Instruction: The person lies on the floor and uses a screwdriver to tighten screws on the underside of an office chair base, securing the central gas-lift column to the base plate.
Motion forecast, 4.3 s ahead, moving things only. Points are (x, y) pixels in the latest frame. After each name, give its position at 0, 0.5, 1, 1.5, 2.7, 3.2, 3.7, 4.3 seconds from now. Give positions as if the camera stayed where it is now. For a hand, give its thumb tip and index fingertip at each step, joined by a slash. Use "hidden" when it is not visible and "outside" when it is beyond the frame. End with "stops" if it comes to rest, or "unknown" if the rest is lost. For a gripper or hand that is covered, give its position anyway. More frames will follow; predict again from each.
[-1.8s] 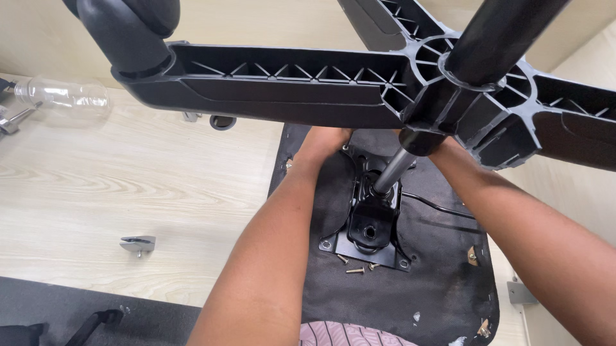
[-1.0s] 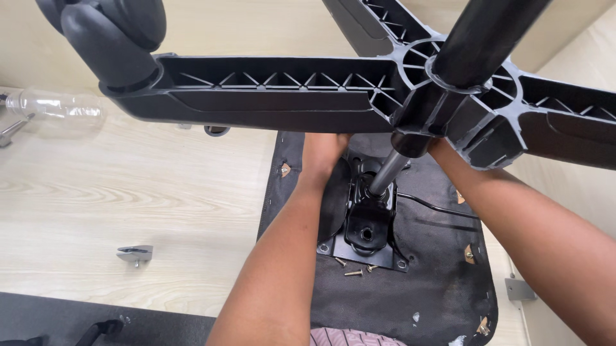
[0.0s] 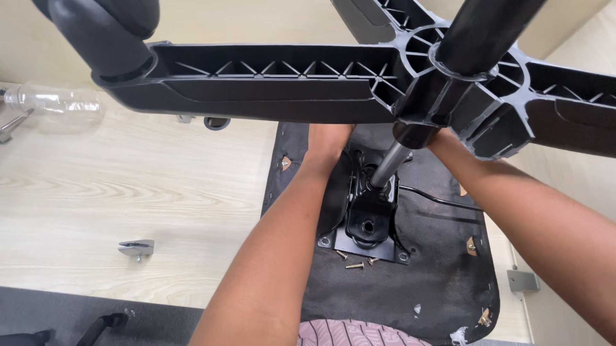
left hand: (351, 116)/(351, 113) (353, 108)/(355, 105) (356, 120)/(354, 110) (357, 114)/(361, 107) (344, 178)/(322, 151) (335, 180)/(321, 152) stops
right hand: (398, 106)/(395, 108) (408, 106)/(406, 106) (426, 93)/(424, 93) (408, 108)/(407, 108) (388, 113)/(396, 115) (378, 121)/(391, 127) (381, 118)/(386, 114) (380, 117)/(386, 126)

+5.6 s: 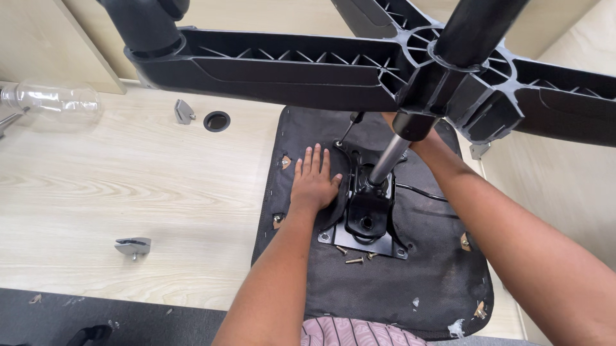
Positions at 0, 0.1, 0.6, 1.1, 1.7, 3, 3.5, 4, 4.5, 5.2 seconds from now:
left hand: (339, 174)/(325, 149) (339, 174)/(325, 149) (339, 173)/(325, 149) (338, 173)/(324, 147) (349, 115)/(348, 111) (352, 113)/(354, 113) (355, 112)/(357, 110) (350, 110)/(351, 109) (352, 111)/(352, 108) (360, 94)/(358, 87)
right hand: (381, 107)/(383, 108) (377, 105)/(380, 106) (374, 106)/(378, 104) (374, 107)/(378, 102) (370, 108)/(370, 102) (375, 106)/(376, 103) (377, 101)/(378, 99) (382, 100)/(382, 99) (380, 97)/(380, 96) (413, 97)/(407, 98)

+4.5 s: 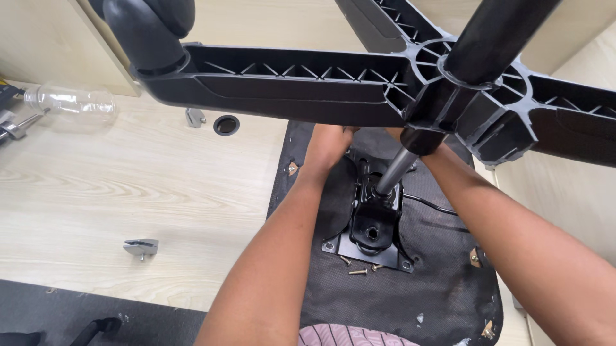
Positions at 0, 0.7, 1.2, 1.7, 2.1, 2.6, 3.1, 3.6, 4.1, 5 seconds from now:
left hand: (357, 123)/(357, 119) (367, 103)/(366, 96) (361, 102)/(358, 97) (371, 105)/(366, 100) (380, 113)/(374, 109) (372, 107)/(368, 102) (366, 107)/(363, 101) (365, 109)/(365, 104) (362, 109)/(363, 106) (392, 120)/(386, 134)
right hand: (388, 106)/(388, 105) (423, 106)/(416, 107) (422, 125)/(407, 139) (409, 135)/(401, 172) (414, 138)/(401, 170) (413, 138)/(401, 168) (415, 138)/(401, 170) (409, 143)/(401, 170) (413, 140)/(401, 170) (411, 136)/(401, 170)

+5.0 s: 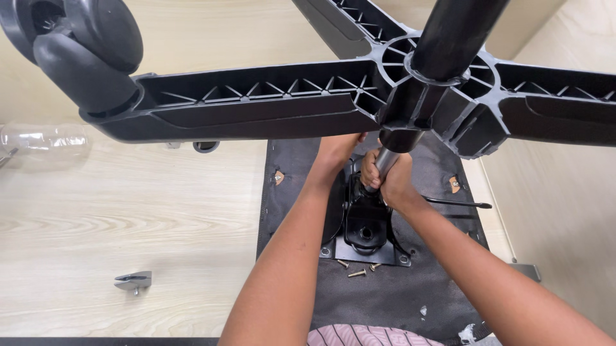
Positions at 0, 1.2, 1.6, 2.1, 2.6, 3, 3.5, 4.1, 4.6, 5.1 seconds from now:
left hand: (365, 122)/(362, 137) (337, 114)/(338, 132) (338, 115)/(338, 131) (348, 108)/(347, 109) (348, 113)/(347, 112) (350, 111)/(353, 110) (334, 128)/(332, 124) (346, 133)/(345, 126) (350, 128)/(345, 116) (343, 124)/(337, 119)
right hand: (385, 137)/(380, 172) (379, 135)/(370, 175) (379, 136)/(368, 175) (380, 135)/(368, 175) (361, 136)/(355, 143) (360, 131)/(365, 132) (379, 113)/(375, 113) (397, 108)/(390, 109) (388, 114)/(386, 115) (388, 123)/(383, 123)

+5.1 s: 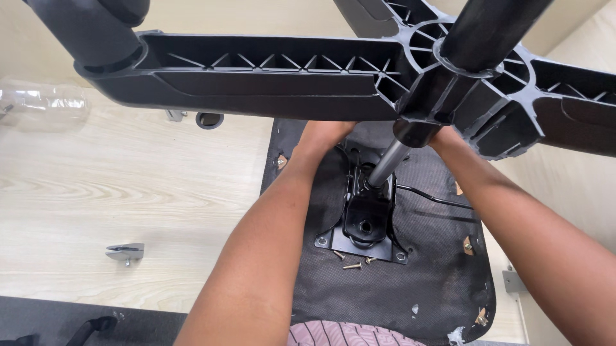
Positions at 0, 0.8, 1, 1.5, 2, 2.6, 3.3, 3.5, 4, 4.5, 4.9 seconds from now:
left hand: (362, 110)/(355, 104) (360, 101)/(359, 96) (369, 110)/(362, 100) (375, 121)/(374, 114) (361, 108)/(356, 104) (362, 111)/(356, 102) (353, 118)/(355, 109) (356, 120)/(349, 112) (367, 112)/(360, 103) (360, 111)/(356, 102) (360, 108)/(357, 100)
right hand: (405, 115)/(400, 115) (411, 104)/(409, 103) (411, 105)/(408, 104) (411, 107)/(407, 107) (433, 78)/(428, 78) (443, 73)/(438, 72) (437, 79)/(432, 79) (438, 79)/(433, 79) (438, 77)/(433, 76) stops

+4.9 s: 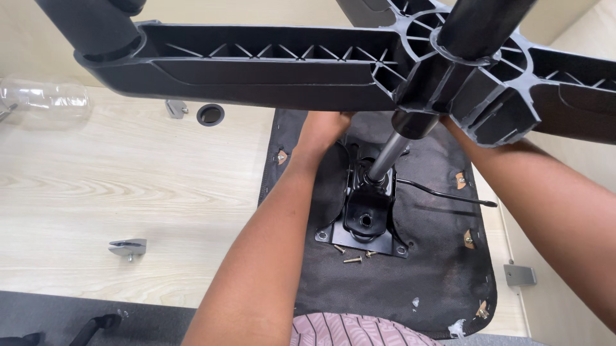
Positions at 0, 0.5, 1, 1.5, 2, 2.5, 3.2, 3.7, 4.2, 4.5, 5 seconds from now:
black-handled screwdriver: hidden hidden (346, 117) (349, 122) (360, 123) (359, 126) (362, 122) (355, 123) (346, 124) stops
left hand: (355, 105)/(352, 98) (356, 106)/(351, 99) (354, 112)/(352, 107) (335, 135)/(333, 133) (340, 124)/(336, 116) (338, 129)/(338, 114) (335, 134)/(333, 119) (334, 133)/(333, 135) (334, 139)/(333, 138) stops
right hand: (429, 72)/(423, 72) (429, 75)/(423, 74) (417, 84)/(411, 84) (417, 93)/(411, 89) (429, 105)/(424, 100) (440, 103)/(433, 96) (425, 105)/(420, 101) (427, 98)/(420, 93) (416, 94)/(408, 92) (413, 95)/(405, 93) (408, 97)/(400, 97)

